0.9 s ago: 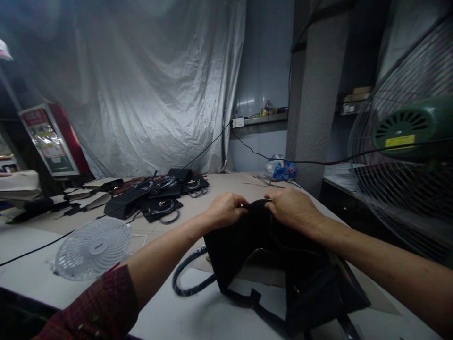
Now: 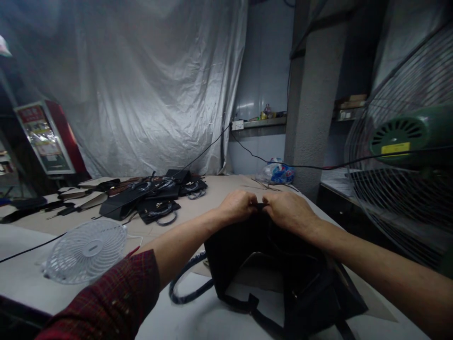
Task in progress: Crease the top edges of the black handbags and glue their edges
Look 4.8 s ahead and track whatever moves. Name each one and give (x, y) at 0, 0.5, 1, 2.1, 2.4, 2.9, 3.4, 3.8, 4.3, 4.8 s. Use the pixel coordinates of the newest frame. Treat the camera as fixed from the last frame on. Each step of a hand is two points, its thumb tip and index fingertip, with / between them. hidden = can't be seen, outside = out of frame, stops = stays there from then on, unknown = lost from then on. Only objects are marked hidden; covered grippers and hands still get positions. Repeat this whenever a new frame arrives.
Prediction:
black handbag with wrapped handles: (277, 268) (277, 269) (277, 268) (270, 264) (264, 255) (248, 258) (251, 261) (248, 260) stops
left hand: (257, 210)/(258, 206) (250, 211)/(252, 210) (253, 212)/(254, 211) (263, 212)/(260, 209) (248, 203)/(244, 205) (218, 217)/(219, 205) (237, 217)/(235, 216) (230, 208)/(229, 211) (227, 207)/(228, 208) (226, 206)/(226, 208)
right hand: (266, 206)/(267, 206) (275, 208)/(273, 212) (275, 207)/(275, 209) (273, 206)/(271, 206) (280, 198)/(278, 196) (284, 219)/(286, 204) (284, 216)/(283, 212) (279, 215)/(277, 213) (275, 214)/(274, 216) (267, 211)/(264, 210)

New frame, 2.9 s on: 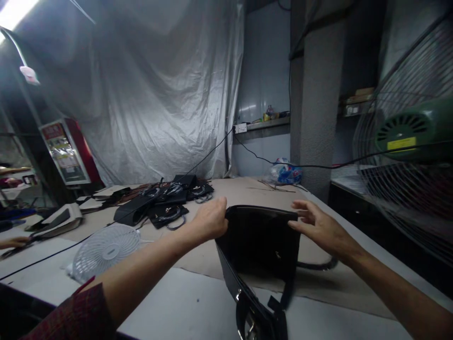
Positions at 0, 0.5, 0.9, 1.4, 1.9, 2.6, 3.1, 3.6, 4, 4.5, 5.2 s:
black handbag with wrapped handles: (256, 260) (260, 262) (256, 262) (253, 262) (254, 260) (254, 259) (253, 260) (266, 261) (268, 266) stops
left hand: (225, 220)/(226, 208) (243, 220)/(242, 219) (236, 211)/(235, 214) (234, 210)/(234, 211) (233, 209)/(233, 211) (234, 209)/(232, 211) (233, 209)/(231, 210) (238, 230)/(233, 209) (243, 225)/(240, 215) (244, 219)/(244, 216) (243, 216)/(242, 217)
right hand: (290, 220)/(292, 205) (290, 218)/(290, 213) (285, 216)/(283, 214) (281, 215)/(280, 218) (273, 212)/(270, 212) (263, 212)/(261, 211) (255, 209)/(257, 213) (258, 214)/(262, 219) (266, 217)/(275, 224) (266, 216)/(274, 223) (262, 219)/(264, 221)

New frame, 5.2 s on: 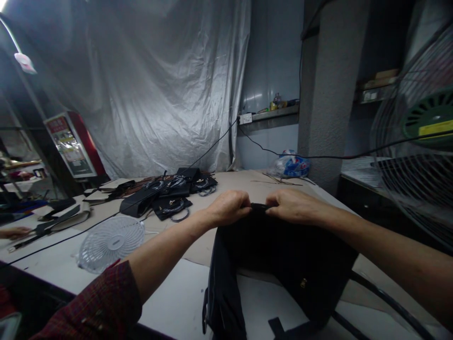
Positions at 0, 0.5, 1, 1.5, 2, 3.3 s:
left hand: (249, 210)/(248, 210) (249, 209)/(247, 210) (238, 225)/(239, 214) (241, 222)/(240, 213) (240, 220)/(240, 214) (245, 213)/(240, 215)
right hand: (269, 213)/(271, 215) (260, 210)/(256, 212) (259, 211)/(257, 212) (254, 208)/(251, 212) (254, 214)/(256, 219) (259, 211)/(257, 210)

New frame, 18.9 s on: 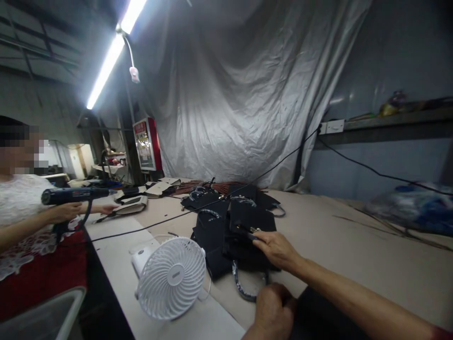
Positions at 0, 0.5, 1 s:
black handbag with wrapped handles: (249, 231) (231, 226) (242, 247)
left hand: (291, 302)/(295, 301) (291, 296)/(294, 302) (317, 315)/(318, 317)
right hand: (254, 237)/(252, 242) (280, 257)/(268, 239) unknown

